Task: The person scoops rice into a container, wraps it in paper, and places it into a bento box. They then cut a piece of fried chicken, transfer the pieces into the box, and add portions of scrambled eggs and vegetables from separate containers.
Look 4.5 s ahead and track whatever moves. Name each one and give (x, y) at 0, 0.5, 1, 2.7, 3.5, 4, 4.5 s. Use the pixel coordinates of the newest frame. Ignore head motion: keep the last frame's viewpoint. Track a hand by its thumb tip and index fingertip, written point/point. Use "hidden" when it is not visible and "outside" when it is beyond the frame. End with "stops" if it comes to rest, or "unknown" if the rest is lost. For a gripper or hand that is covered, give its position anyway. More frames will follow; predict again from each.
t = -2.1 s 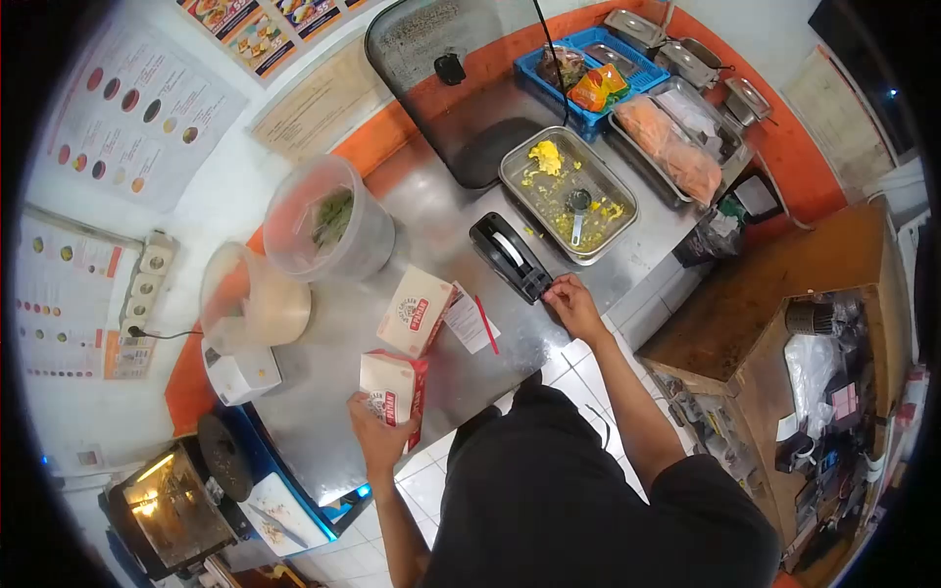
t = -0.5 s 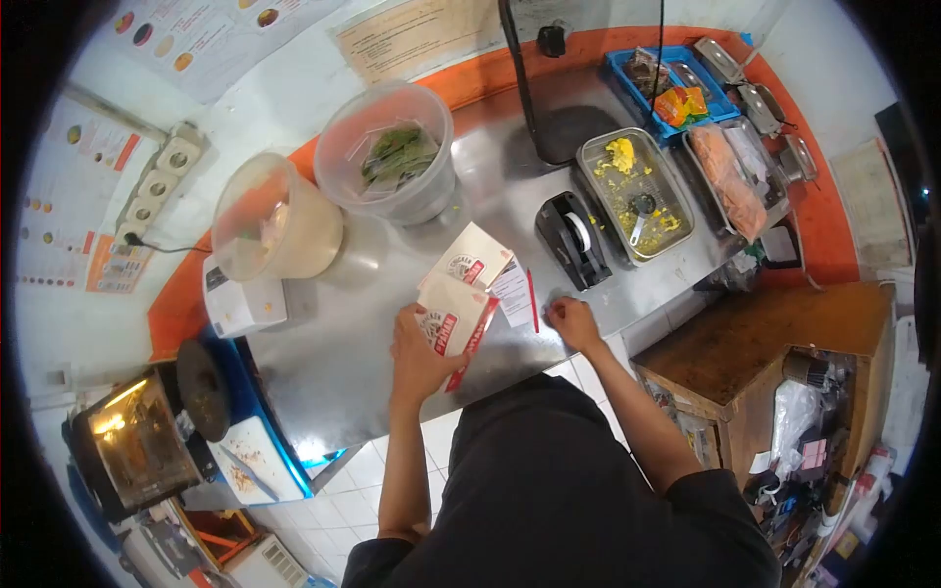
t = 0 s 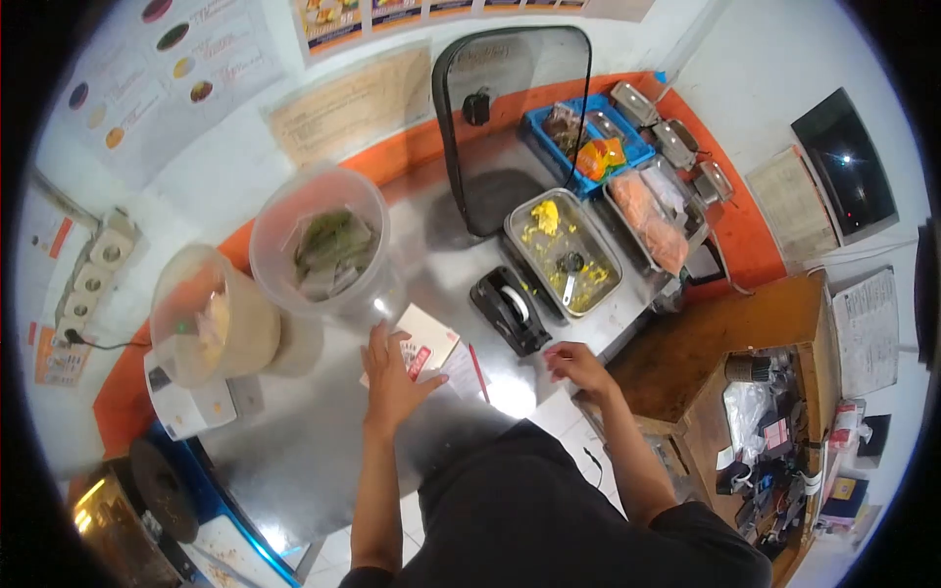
cream and red takeaway box: (418, 347) (403, 362) (403, 362) (403, 362) hidden hidden hidden
black mesh food cover: (510, 125) (519, 115) (582, 195) hidden hidden hidden hidden
left hand: (438, 376)/(407, 335) (480, 53)/(470, 13) (635, 242)/(647, 238) outside unknown
right hand: (549, 359)/(546, 358) (595, 313)/(608, 304) (584, 284)/(583, 273) (390, 535)/(395, 529) unknown

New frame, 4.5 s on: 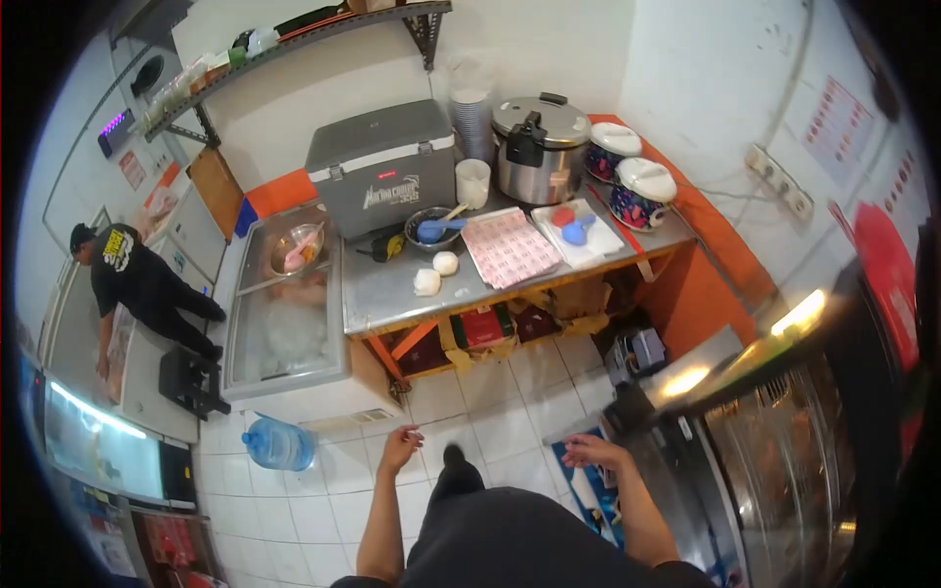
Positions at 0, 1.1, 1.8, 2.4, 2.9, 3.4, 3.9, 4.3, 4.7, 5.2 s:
red plastic-lined rice mold cup: (562, 216) (562, 216) (563, 214) (557, 203) (582, 229) (587, 229) (592, 219) (603, 219) (636, 207) (635, 206)
white rice cooker lid: (645, 179) (645, 179) (645, 179) (645, 179) (642, 179) (677, 150) stops
white wrapped rice ball: (445, 263) (417, 262) (415, 270) stops
left hand: (418, 437)/(418, 428) (425, 252)/(413, 245) (531, 211)/(529, 209) (539, 175)/(555, 185) (570, 198)/(578, 205) (580, 199)/(586, 204) (586, 189)/(593, 195) (597, 191)/(602, 198) (629, 177)/(626, 186) (630, 179)/(630, 186)
right hand: (568, 449)/(565, 444) (495, 237)/(486, 237) (577, 210)/(571, 205) (573, 172)/(565, 174) (635, 167)/(637, 164) (685, 120)/(679, 122) (647, 173)/(651, 173) (663, 164)/(663, 163) (652, 176)/(651, 178) (645, 172)/(645, 173)

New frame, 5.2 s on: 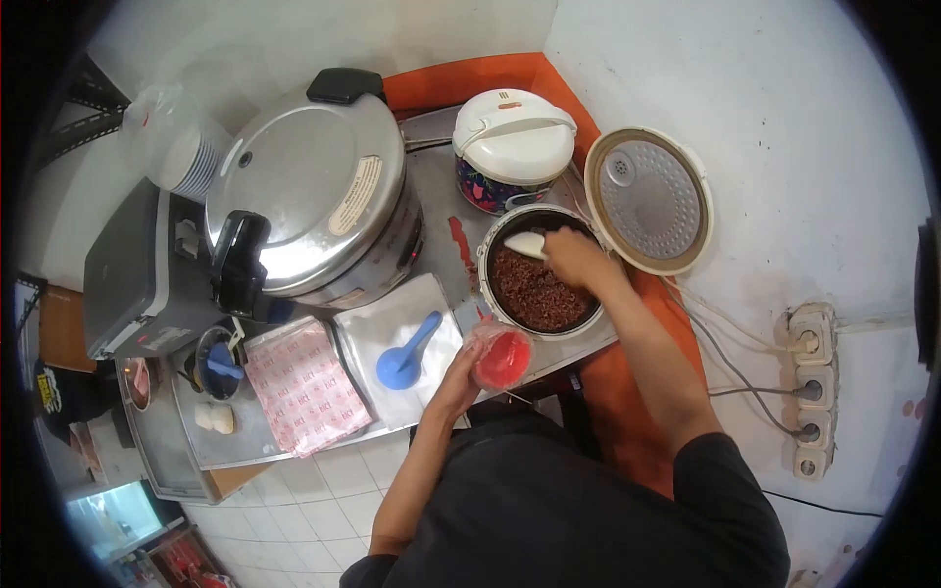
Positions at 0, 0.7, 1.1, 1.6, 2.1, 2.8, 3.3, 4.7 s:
red plastic-lined rice mold cup: (500, 357) (489, 344) (489, 343) (487, 349) (474, 302) (545, 256) (457, 311) (492, 278)
white rice paddle: (529, 245) (550, 254) (533, 279) (530, 295) (555, 274) (589, 283) (577, 289) (586, 248)
left hand: (478, 340)/(492, 323) (469, 321)/(482, 310) (478, 327)/(496, 321) (469, 331)/(490, 317) (451, 289)/(460, 275) (521, 228)/(551, 238) (424, 280)/(463, 283) (465, 262)/(479, 255)
right hand: (548, 263)/(551, 257) (568, 255)/(578, 254) (547, 276)/(548, 269) (532, 287)/(537, 287) (571, 271)/(576, 276) (624, 327)/(611, 302) (594, 284)/(603, 280) (595, 254)/(599, 256)

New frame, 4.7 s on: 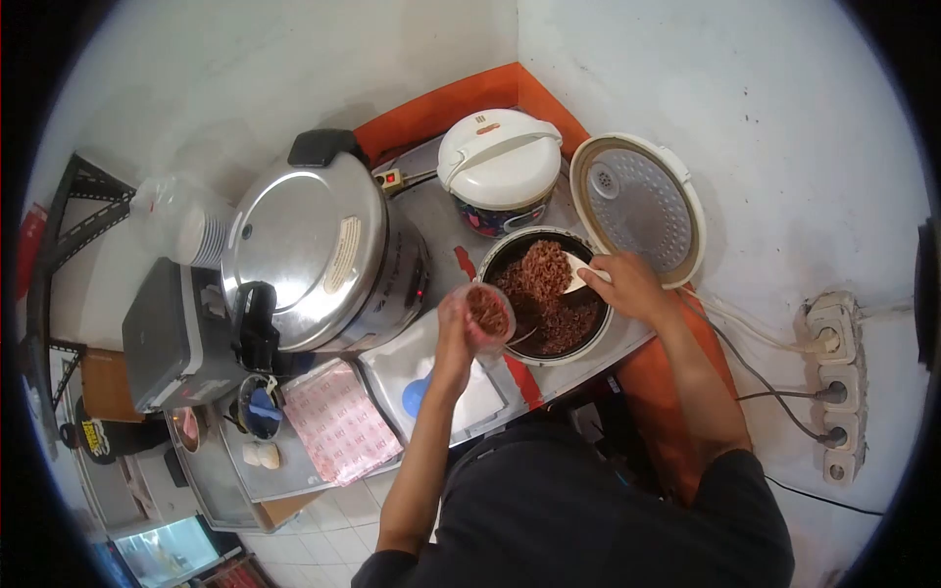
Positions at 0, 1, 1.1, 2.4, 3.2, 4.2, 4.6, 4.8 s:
red plastic-lined rice mold cup: (485, 313) (531, 282) (525, 285) (467, 333) (548, 289) (527, 278) (489, 294) (433, 342)
white rice paddle: (573, 272) (566, 290) (582, 277) (546, 295) (584, 294) (587, 277) (723, 206) (714, 162)
left hand: (455, 304)/(472, 291) (504, 268)/(534, 262) (489, 270)/(520, 261) (435, 319)/(463, 307) (526, 263)/(542, 256) (496, 270)/(516, 263) (450, 291)/(484, 268) (395, 344)/(427, 315)
right hand: (584, 276)/(591, 276) (588, 333)/(577, 309) (602, 316)/(590, 301) (565, 296)/(567, 310) (589, 337)/(579, 313) (578, 324)/(569, 305) (717, 253)/(706, 258) (712, 192)/(692, 189)

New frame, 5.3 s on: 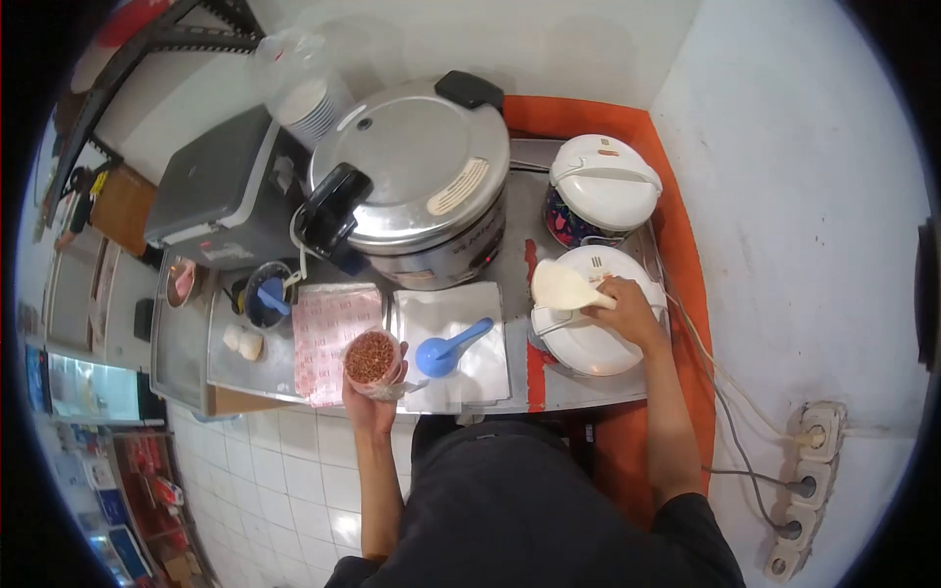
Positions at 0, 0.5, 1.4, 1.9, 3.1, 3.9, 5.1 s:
red plastic-lined rice mold cup: (372, 362) (352, 370) (344, 343) (338, 351) (422, 316) stops
white rice paddle: (568, 290) (631, 327) (630, 302) stops
left hand: (345, 361)/(369, 337) (320, 370)/(341, 346) (311, 397)/(310, 386) (315, 408)/(317, 400) (302, 383)/(304, 383) (301, 348)/(304, 343) (308, 333)/(310, 323)
right hand: (588, 312)/(596, 294) (636, 353)/(650, 338) (319, 343)/(325, 329) (316, 364)/(313, 337) (338, 391)/(342, 391) (355, 352)/(357, 347) (332, 378)/(320, 352)

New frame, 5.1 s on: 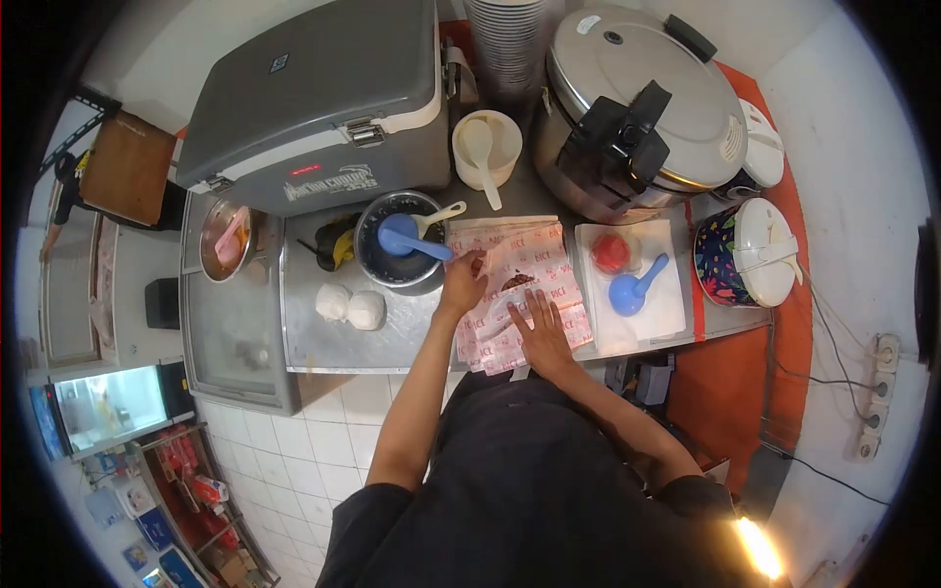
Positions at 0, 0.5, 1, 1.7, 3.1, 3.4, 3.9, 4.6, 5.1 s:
pink printed wrapping paper sheet: (515, 291) (527, 291) (524, 299) (522, 293) (530, 295) (531, 347) (519, 362) (395, 412) (292, 442)
blue plastic scoop: (632, 290) (632, 290) (632, 290) (632, 290) (632, 290) (632, 290) (631, 299) (526, 307) (403, 409)
left hand: (483, 282)/(480, 268) (521, 293)/(525, 286) (518, 328)/(522, 313) (495, 304)/(496, 298) (547, 307)/(542, 287) (549, 332)/(547, 315) (510, 344)/(520, 338) (380, 413)/(383, 403) (291, 444)/(288, 432)
right hand: (530, 334)/(513, 304) (529, 333)/(517, 305) (546, 324)/(537, 302) (548, 284)/(544, 278) (536, 336)/(536, 275) (546, 367)/(520, 314) (626, 317)/(620, 290) (550, 314)/(551, 296) (307, 331)/(310, 301)

